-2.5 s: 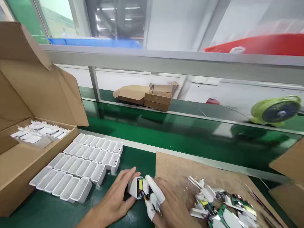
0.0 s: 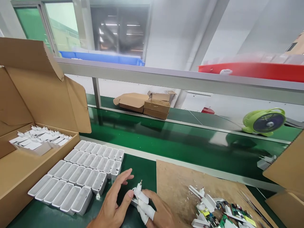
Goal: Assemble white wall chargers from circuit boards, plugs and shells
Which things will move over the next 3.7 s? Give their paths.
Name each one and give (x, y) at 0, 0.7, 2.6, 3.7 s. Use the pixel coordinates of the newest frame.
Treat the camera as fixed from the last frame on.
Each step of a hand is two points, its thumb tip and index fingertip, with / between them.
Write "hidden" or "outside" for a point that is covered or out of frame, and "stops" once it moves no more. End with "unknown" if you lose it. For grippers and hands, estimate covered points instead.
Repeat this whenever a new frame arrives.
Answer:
white charger shell: (136, 202) (139, 205) (141, 202) (144, 203)
left hand: (128, 191)/(129, 172) (134, 204)/(142, 189) (147, 220)/(137, 182) (136, 209)/(146, 199)
right hand: (149, 212)/(135, 200) (148, 217)/(136, 211) (148, 198)/(142, 193) (144, 211)/(144, 192)

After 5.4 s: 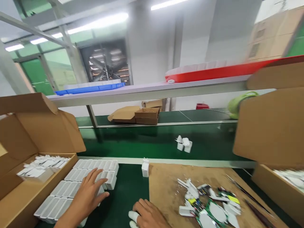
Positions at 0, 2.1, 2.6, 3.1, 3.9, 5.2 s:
white charger shell: (111, 180) hidden (130, 192) (129, 196) (128, 201) (129, 203)
circuit board with plug: hidden hidden hidden (147, 198) (142, 185) (135, 199)

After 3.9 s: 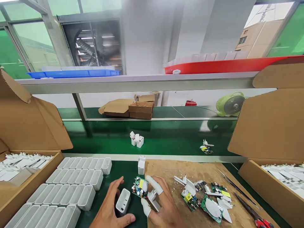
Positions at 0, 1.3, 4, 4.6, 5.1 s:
white charger shell: (123, 201) (124, 204) hidden hidden (132, 201)
circuit board with plug: (140, 187) (132, 203) hidden hidden (127, 192)
circuit board with plug: (206, 148) (206, 148) (206, 148) (168, 151) (180, 174)
left hand: (128, 211)/(123, 180) (129, 205)/(128, 190) (132, 148)/(135, 145) (166, 160)/(166, 151) (176, 168)/(175, 157)
right hand: (151, 200)/(145, 178) (141, 215)/(131, 200) unknown

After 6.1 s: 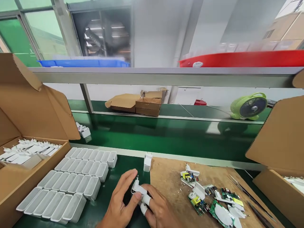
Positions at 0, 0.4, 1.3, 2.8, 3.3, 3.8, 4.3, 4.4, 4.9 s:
white charger shell: (140, 198) (137, 197) (143, 192) (141, 164) stops
circuit board with plug: (188, 175) (188, 175) (188, 175) (188, 175) (188, 175) (184, 182) (169, 204) (165, 210) (155, 204)
white charger shell: (113, 159) (113, 159) (113, 159) (113, 159) (113, 159) (126, 173) (130, 192) (130, 194) (130, 199)
left hand: (134, 189)/(136, 174) (130, 182)/(132, 181) (144, 203)/(140, 178) (143, 175)/(142, 144) (123, 149)/(119, 136) (130, 179)/(126, 185) (132, 199)/(129, 200) (131, 200)/(131, 195) (131, 206)/(136, 192)
right hand: (148, 208)/(135, 198) (144, 205)/(135, 191) (147, 191)/(144, 186) (154, 196)/(154, 173) (156, 198)/(151, 179) (182, 188)/(179, 178) unknown

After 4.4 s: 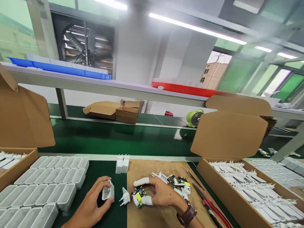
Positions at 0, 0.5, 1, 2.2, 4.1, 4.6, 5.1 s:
circuit board with plug: (138, 197) (130, 196) (130, 197) (115, 191) hidden hidden (117, 190)
white charger shell: (108, 192) (108, 196) (111, 192) (106, 195) hidden hidden (114, 197)
left hand: (109, 195)/(109, 191) (109, 201)/(114, 187) (111, 201)/(113, 180) (109, 195)/(110, 181) unknown
right hand: (143, 193)/(137, 181) (138, 191)/(134, 190) (141, 207)/(128, 191) (127, 200)/(123, 178) unknown

